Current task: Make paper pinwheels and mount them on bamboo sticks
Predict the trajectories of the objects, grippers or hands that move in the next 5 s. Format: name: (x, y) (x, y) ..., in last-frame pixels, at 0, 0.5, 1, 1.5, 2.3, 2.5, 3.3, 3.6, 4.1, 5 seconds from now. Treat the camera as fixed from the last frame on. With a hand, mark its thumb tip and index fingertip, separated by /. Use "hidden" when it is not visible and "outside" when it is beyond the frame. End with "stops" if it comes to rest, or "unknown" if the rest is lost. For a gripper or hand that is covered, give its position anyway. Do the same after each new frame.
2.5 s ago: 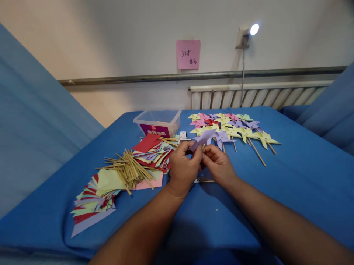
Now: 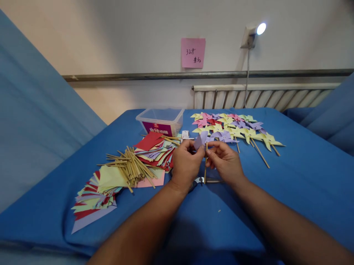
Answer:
right hand: (206, 150)/(207, 146) (206, 151)/(208, 145) (206, 151)/(207, 145) (206, 152)/(208, 146) (205, 151)/(208, 145) (205, 152)/(208, 146) (205, 152)/(208, 147) (205, 152)/(208, 151) (204, 152)/(207, 155) (202, 154)/(204, 156)

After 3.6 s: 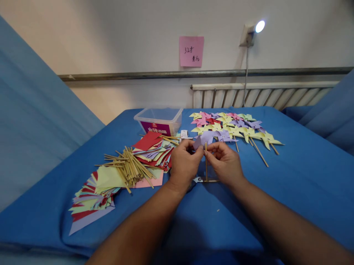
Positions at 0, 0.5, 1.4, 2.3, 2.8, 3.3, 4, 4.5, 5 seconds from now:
right hand: (203, 151)/(206, 150) (203, 152)/(205, 155) (201, 154)/(202, 156) (203, 153)/(202, 156) (202, 152)/(203, 156) (203, 152)/(203, 156) (202, 153)/(204, 158) (202, 152)/(202, 156) (203, 152)/(201, 155)

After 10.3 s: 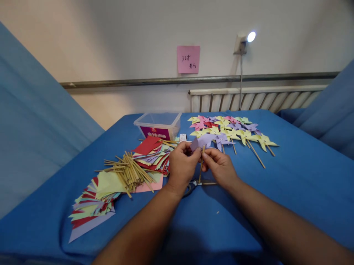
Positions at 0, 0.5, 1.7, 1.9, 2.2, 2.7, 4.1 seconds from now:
left hand: (200, 149)/(197, 152) (200, 149)/(197, 151) (201, 150)/(199, 149) (201, 150)/(198, 147) (202, 150)/(197, 146) (204, 149)/(197, 145) (199, 146)/(193, 144)
right hand: (201, 153)/(200, 159) (200, 154)/(199, 159) (201, 154)/(202, 161) (201, 154)/(202, 161) (201, 153)/(202, 160) (201, 155)/(203, 159) (201, 159)/(195, 151)

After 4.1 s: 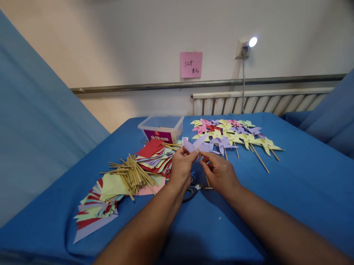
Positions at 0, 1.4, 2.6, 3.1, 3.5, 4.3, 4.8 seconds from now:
purple paper pinwheel: (197, 148) (195, 150) (203, 144) (198, 148) (198, 149) (202, 152) (200, 153)
bamboo stick: (204, 169) (204, 165) (208, 163) (204, 166) (203, 169) (202, 177) (199, 176)
left hand: (201, 150)/(195, 147) (197, 151)/(193, 148) (192, 143)/(190, 143) (200, 148)/(199, 146) (200, 149)/(198, 145) (203, 153)/(203, 149) (203, 153)/(203, 148)
right hand: (203, 163)/(198, 154) (203, 164)/(205, 166) (203, 152)/(206, 161) (200, 159)/(203, 165) (198, 160)/(201, 165) (209, 151)/(210, 156) (212, 149)/(211, 151)

